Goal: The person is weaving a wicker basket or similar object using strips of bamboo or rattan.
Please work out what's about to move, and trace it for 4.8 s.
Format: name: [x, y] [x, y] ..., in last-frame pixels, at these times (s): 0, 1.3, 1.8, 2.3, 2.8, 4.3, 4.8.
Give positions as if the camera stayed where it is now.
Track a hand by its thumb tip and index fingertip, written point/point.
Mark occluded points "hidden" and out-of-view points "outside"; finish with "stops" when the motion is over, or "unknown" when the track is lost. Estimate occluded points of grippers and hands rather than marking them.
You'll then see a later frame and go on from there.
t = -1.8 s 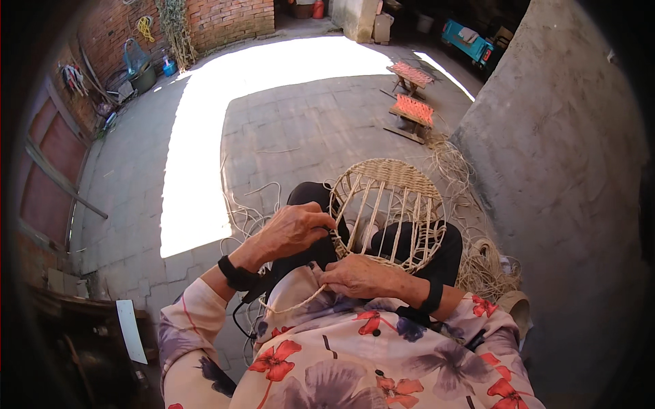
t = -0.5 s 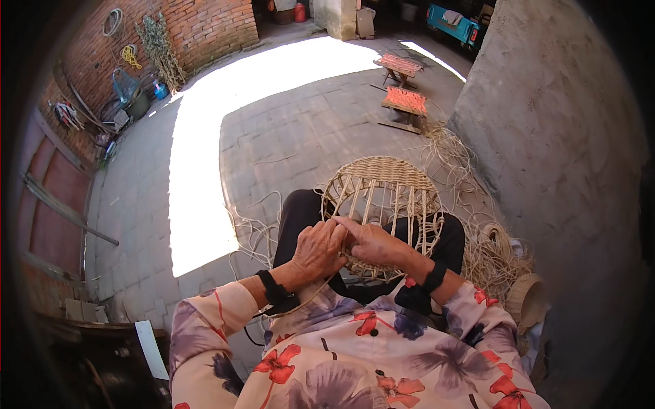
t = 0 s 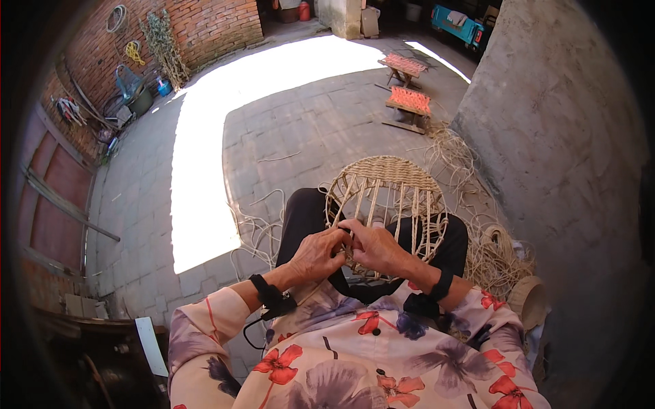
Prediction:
long tan weaving strand: [311, 292] [409, 158] [392, 245] [369, 231] [409, 232] [392, 265] [392, 265]
left hand: [347, 259]/[347, 243] [365, 136]/[369, 143] [365, 252]/[362, 251] [367, 253]/[364, 253] [385, 257]/[386, 255] [392, 267]/[382, 260] [389, 265]/[388, 257]
right hand: [355, 250]/[342, 224] [396, 234]/[385, 240] [420, 230]/[411, 237] [375, 233]/[373, 228] [429, 245]/[420, 249] [406, 281]/[396, 265] [401, 288]/[390, 267]

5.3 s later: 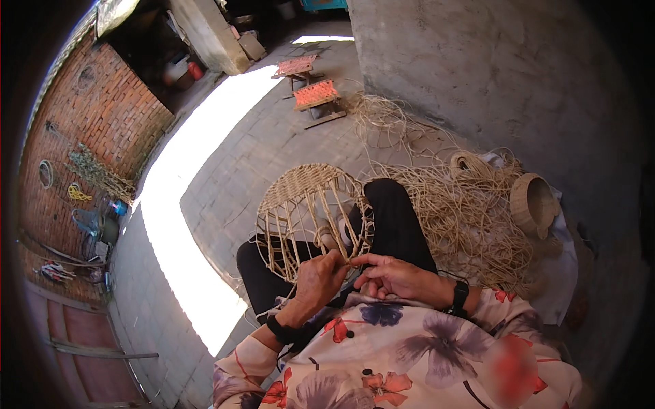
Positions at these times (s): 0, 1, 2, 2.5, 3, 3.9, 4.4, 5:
long tan weaving strand: [350, 263] [347, 263] [358, 261] [383, 229] [373, 253] [389, 238] [373, 259] [410, 239]
left hand: [347, 266]/[337, 261] [343, 268]/[339, 259] [318, 271]/[317, 267] [317, 274]/[314, 270] [272, 285]/[268, 280] [291, 290]/[288, 285] [289, 284]/[290, 281] [305, 279]/[301, 273]
right hand: [366, 274]/[352, 263] [363, 286]/[346, 266] [385, 268]/[392, 263] [413, 220]/[409, 204] [382, 258]/[388, 256] [425, 222]/[416, 213] [383, 260]/[386, 257] [487, 187]/[486, 180]

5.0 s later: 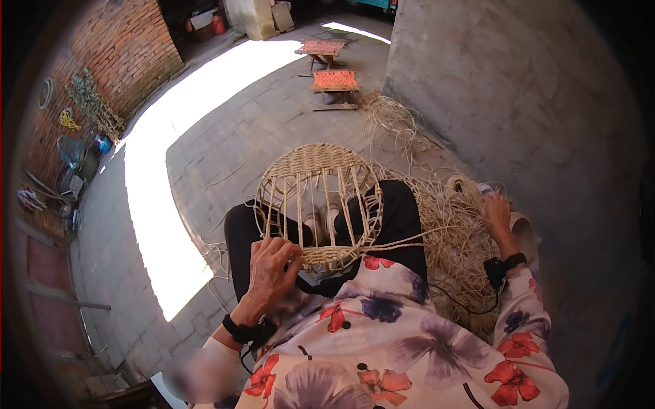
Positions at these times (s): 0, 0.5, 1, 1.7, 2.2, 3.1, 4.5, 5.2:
long tan weaving strand: [399, 243] [377, 242] [377, 250] [346, 252] [371, 250] [338, 229] [369, 221] [369, 223]
left hand: [298, 260]/[296, 253] [330, 262]/[327, 247] [338, 265]/[338, 244] [346, 257]/[342, 240] [349, 258]/[343, 244] [341, 245]/[346, 238] [334, 228]/[333, 223] [335, 238]/[343, 224]
right hand: [484, 213]/[484, 207] [402, 237]/[404, 236] [399, 241]/[401, 231] [347, 269]/[350, 270] [384, 254]/[389, 256] [340, 234]/[349, 231] [358, 262]/[346, 251] [354, 264]/[344, 251]

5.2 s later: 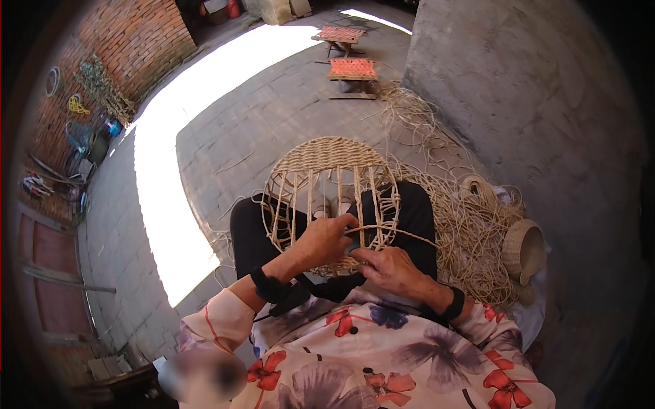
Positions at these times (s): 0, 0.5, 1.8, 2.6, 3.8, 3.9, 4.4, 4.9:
long tan weaving strand: [382, 227] [351, 233] [368, 228] [318, 238] [333, 219] [329, 221] [304, 248] [235, 272]
left hand: [345, 240]/[354, 226] [316, 238]/[322, 237] [305, 230]/[307, 228] [281, 241]/[290, 234] [322, 212]/[324, 207] [321, 218]/[323, 207] [280, 251]/[281, 241] [155, 283]/[152, 274]
right hand: [363, 269]/[353, 254] [378, 251]/[374, 244] [370, 270]/[371, 260] [345, 264]/[335, 255] [333, 271]/[326, 252] [332, 271]/[326, 252] [337, 263]/[330, 245] [405, 202]/[403, 196]

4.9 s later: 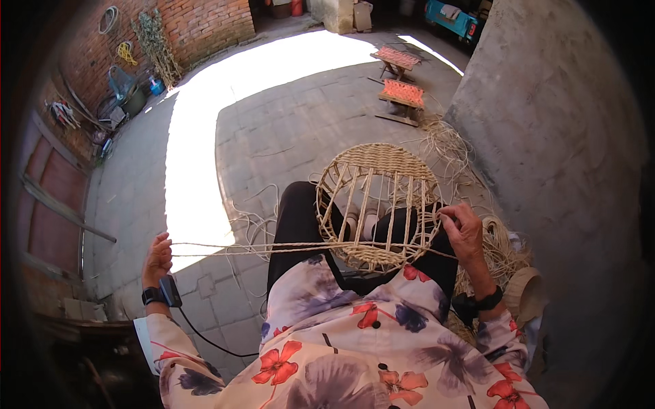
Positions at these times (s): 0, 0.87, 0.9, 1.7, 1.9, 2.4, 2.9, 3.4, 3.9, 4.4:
long tan weaving strand: [266, 246] [281, 257] [278, 259] [329, 250] [332, 245] [337, 239] [339, 239] [347, 238] [363, 230] [358, 235]
left hand: [169, 240]/[168, 231] [199, 223]/[197, 222] [196, 224]/[194, 223] [328, 247]/[320, 247] [333, 243]/[324, 243] [335, 239]/[324, 215] [340, 235]/[342, 194] [331, 247]/[332, 242] [325, 239]/[326, 235] [318, 229]/[318, 225]
right hand: [441, 216]/[440, 210] [321, 357]/[293, 322] [324, 344]/[294, 308] [379, 228]/[375, 229] [371, 232]/[368, 230] [360, 228]/[349, 197] [356, 238]/[338, 208] [360, 236]/[355, 228] [386, 223]/[384, 211] [398, 237]/[387, 233]

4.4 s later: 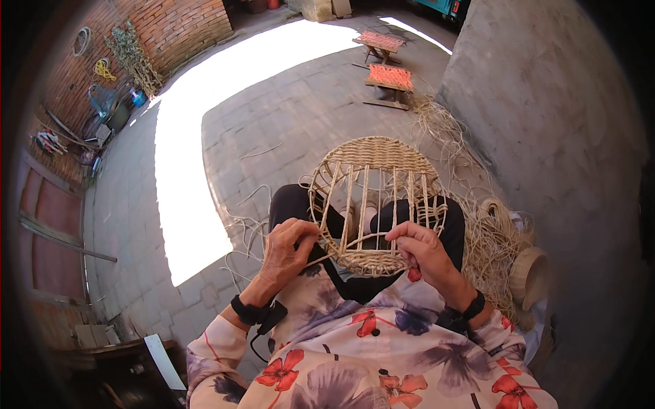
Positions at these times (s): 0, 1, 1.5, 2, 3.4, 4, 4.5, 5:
round partly woven wicker frame: [377, 203] [387, 207] [406, 210] [410, 208] [422, 212] [426, 215] [424, 214] [431, 215]
long tan weaving strand: [358, 240] [362, 223] [399, 246] [384, 211] [439, 267] [427, 282] [424, 281] [408, 267]
left hand: [315, 237]/[315, 233] [362, 247]/[358, 246] [381, 251]/[379, 248] [387, 248]/[384, 246] [389, 261]/[393, 252] [389, 261]/[394, 255] [391, 261]/[392, 255] [398, 259]/[395, 252]
right hand: [400, 240]/[388, 236] [366, 215]/[363, 205] [417, 249]/[413, 244] [395, 213]/[397, 211] [443, 230]/[454, 216] [497, 236]/[502, 232] [488, 237]/[489, 241] [415, 278]/[414, 273]

